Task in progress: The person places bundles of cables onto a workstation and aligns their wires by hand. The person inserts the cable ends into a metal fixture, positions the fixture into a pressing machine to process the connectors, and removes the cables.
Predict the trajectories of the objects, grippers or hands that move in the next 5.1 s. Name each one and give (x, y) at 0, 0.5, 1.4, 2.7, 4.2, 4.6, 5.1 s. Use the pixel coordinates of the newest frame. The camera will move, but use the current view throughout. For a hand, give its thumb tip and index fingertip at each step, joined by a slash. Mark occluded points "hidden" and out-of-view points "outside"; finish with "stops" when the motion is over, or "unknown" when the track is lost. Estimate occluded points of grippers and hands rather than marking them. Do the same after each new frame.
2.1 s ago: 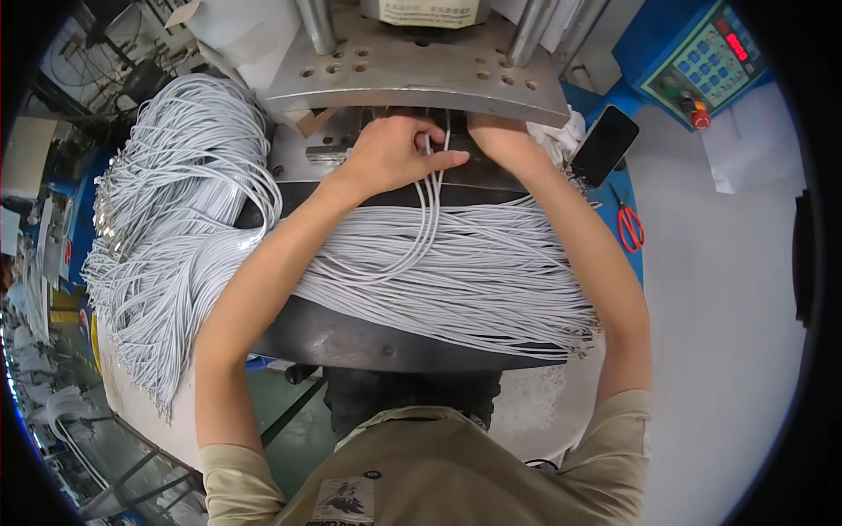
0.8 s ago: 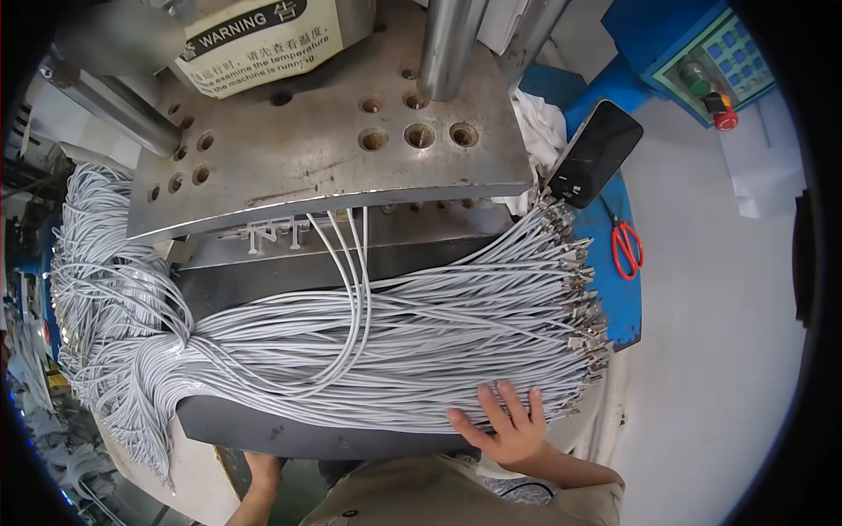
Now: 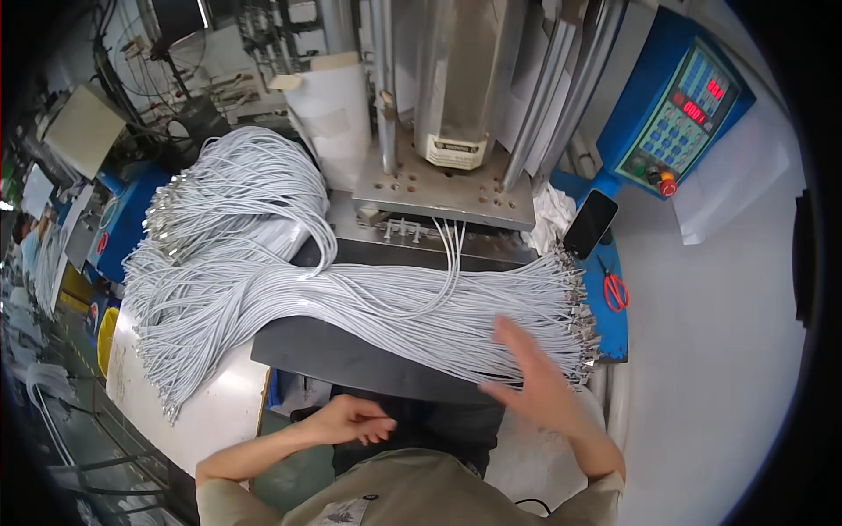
metal fixture bar: (405, 227) (405, 227) (405, 227) (405, 227) (430, 245) (484, 300) (444, 311)
bunch of four white cables: (438, 300) (354, 256) (450, 296) stops
bunch of four white cables: hidden hidden (380, 265) (404, 278) (357, 402) (367, 413) (372, 417)
left hand: (388, 420)/(388, 425) (375, 288)/(386, 271) (366, 268)/(361, 259) (364, 277)/(357, 267) (434, 342)/(440, 346) (433, 361)/(439, 365) (436, 366)/(445, 362)
right hand: (486, 390)/(496, 323) (414, 266)/(405, 251) (396, 280)/(396, 260) (540, 304)/(546, 294) (457, 255)/(465, 240) (476, 312)/(481, 312) (448, 321)/(461, 334)

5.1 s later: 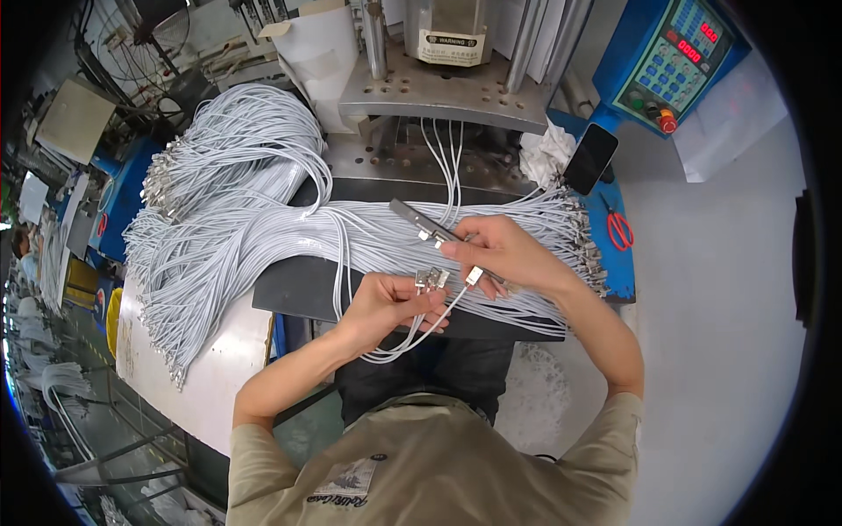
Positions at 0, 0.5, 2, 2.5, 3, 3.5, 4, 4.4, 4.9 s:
metal fixture bar: (441, 233) (436, 248) (450, 257) (489, 188) (488, 194) (492, 194) (494, 194) (500, 183) hidden
bunch of four white cables: (450, 213) (450, 213) (450, 213) (443, 201) (431, 202) (283, 160) (264, 147) hidden hidden
bunch of four white cables: (375, 358) (380, 357) (418, 353) (433, 304) (430, 307) (430, 307) (430, 307) (453, 262) (432, 236)
left hand: (437, 296)/(446, 294) (441, 297)/(449, 298) (429, 292)/(430, 276) (449, 184)/(456, 190) (438, 181)/(443, 195) (263, 190)/(273, 206) (302, 131)/(299, 176) (491, 272)/(482, 254) (465, 173)/(450, 168)
right hand: (446, 247)/(460, 262) (447, 243)/(447, 268) (466, 268)/(466, 246) (503, 195)/(510, 189) (489, 100)/(486, 97) (409, 160)/(441, 152) (519, 216)/(531, 207) (534, 180)/(534, 197) (480, 111)/(480, 98)

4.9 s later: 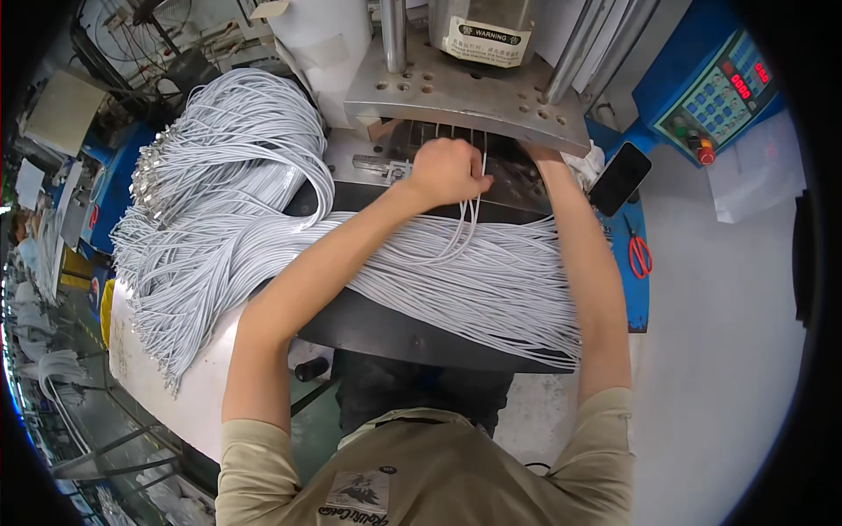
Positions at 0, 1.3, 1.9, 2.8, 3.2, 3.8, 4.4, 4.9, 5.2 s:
bunch of four white cables: (447, 252) (476, 273) stops
bunch of four white cables: hidden hidden hidden hidden (401, 216) (416, 220) (330, 210) (441, 325) (362, 373)
left hand: (488, 184)/(472, 175) (348, 334)/(360, 352) (389, 370)/(391, 382) (359, 228)/(367, 217) (367, 222)/(366, 208) (401, 228)/(405, 214) (262, 215)/(259, 205) (453, 361)/(467, 329) (459, 315)/(460, 315)
right hand: (508, 113)/(508, 97) (522, 364)/(513, 324) (518, 376)/(524, 315) (411, 178)/(422, 183) (468, 246)/(464, 215) (443, 234)/(448, 228) (472, 253)/(476, 245) (577, 226)/(575, 204) (518, 218)/(510, 195)

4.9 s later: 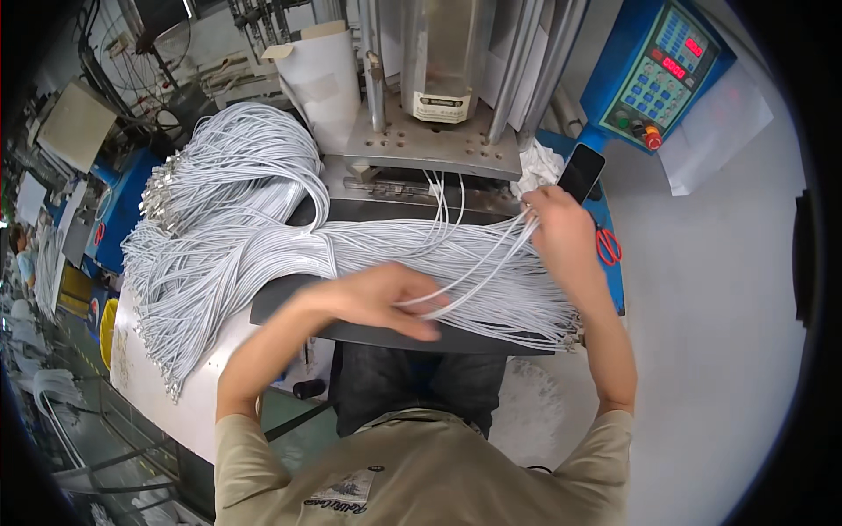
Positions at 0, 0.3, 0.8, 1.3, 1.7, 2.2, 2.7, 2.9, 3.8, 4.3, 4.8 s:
metal fixture bar: (392, 187) (392, 187) (424, 203) (448, 254) (447, 263) (438, 263) (430, 269) (425, 275) (432, 278) (487, 221) (492, 230)
bunch of four white cables: (428, 246) (428, 246) (428, 246) (428, 246) (428, 246) (428, 246) (428, 246) (428, 246) (428, 246) (438, 230) (430, 230)
bunch of four white cables: (421, 309) (356, 359) (354, 362) (359, 371) (370, 377) (385, 377) (389, 380) (387, 382) (395, 376) (418, 328) (416, 336)
left hand: (433, 335)/(444, 311) (438, 302)/(440, 305) (425, 296)/(427, 300) (427, 304)/(430, 304) (420, 310)/(424, 310) (404, 295)/(404, 289) (408, 296)/(396, 291) (412, 302)/(399, 297) (412, 297)/(424, 300) (445, 211)/(448, 211) (443, 207)/(443, 217)
right hand: (534, 218)/(530, 200) (487, 222)/(479, 203) (456, 228)/(469, 206) (441, 253)/(439, 273) (446, 251)/(436, 276) (431, 297)/(435, 274) (426, 309)/(432, 282) (422, 317)/(429, 287) (435, 302)/(438, 290) (493, 227)/(503, 215) (493, 125)/(482, 117)

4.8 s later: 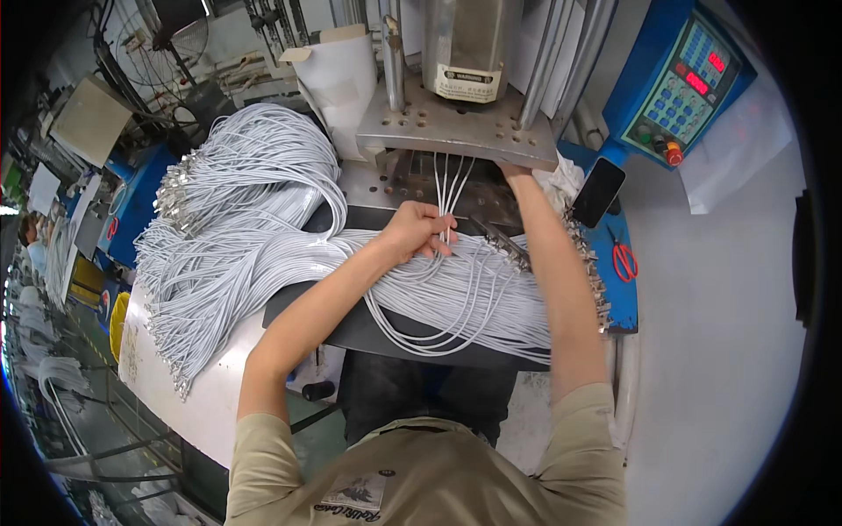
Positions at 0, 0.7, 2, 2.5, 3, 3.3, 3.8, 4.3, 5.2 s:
bunch of four white cables: (441, 243) (283, 178) hidden hidden hidden hidden hidden hidden hidden
bunch of four white cables: (428, 348) (428, 348) (429, 282) (432, 272) (434, 265) stops
left hand: (453, 218)/(453, 229) (231, 183)/(238, 195) (472, 220)/(457, 217) (467, 203)/(450, 183) (393, 409)/(390, 394) (336, 349)/(345, 364) (337, 349)/(346, 368) (324, 454)/(366, 439) outside/(405, 509)
right hand: (503, 133)/(492, 125) (420, 201)/(448, 192) (488, 137)/(493, 128) (477, 172)/(467, 147) (476, 330)/(467, 282) (515, 357)/(502, 326) (511, 369)/(499, 326) (634, 400)/(669, 340) (642, 357)/(703, 309)

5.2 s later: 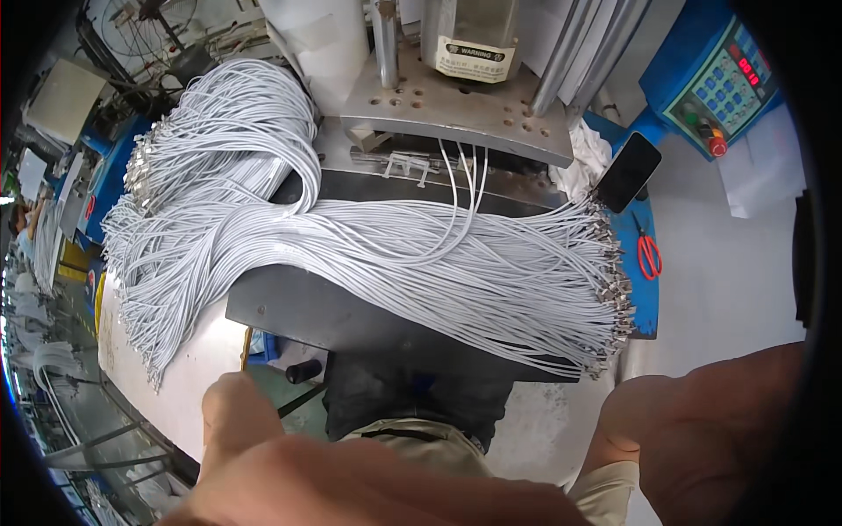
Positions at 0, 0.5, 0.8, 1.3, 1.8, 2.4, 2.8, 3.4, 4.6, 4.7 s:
bunch of four white cables: (441, 250) (441, 250) (441, 250) (441, 250) (412, 216) (341, 147) stops
bunch of four white cables: hidden hidden hidden hidden hidden (371, 210) (372, 216) (399, 236) (316, 222) (304, 225)
white plastic molding runner: (408, 167) (408, 167) (408, 167) (380, 162) hidden hidden hidden hidden hidden hidden
left hand: outside outside/(515, 470) unknown

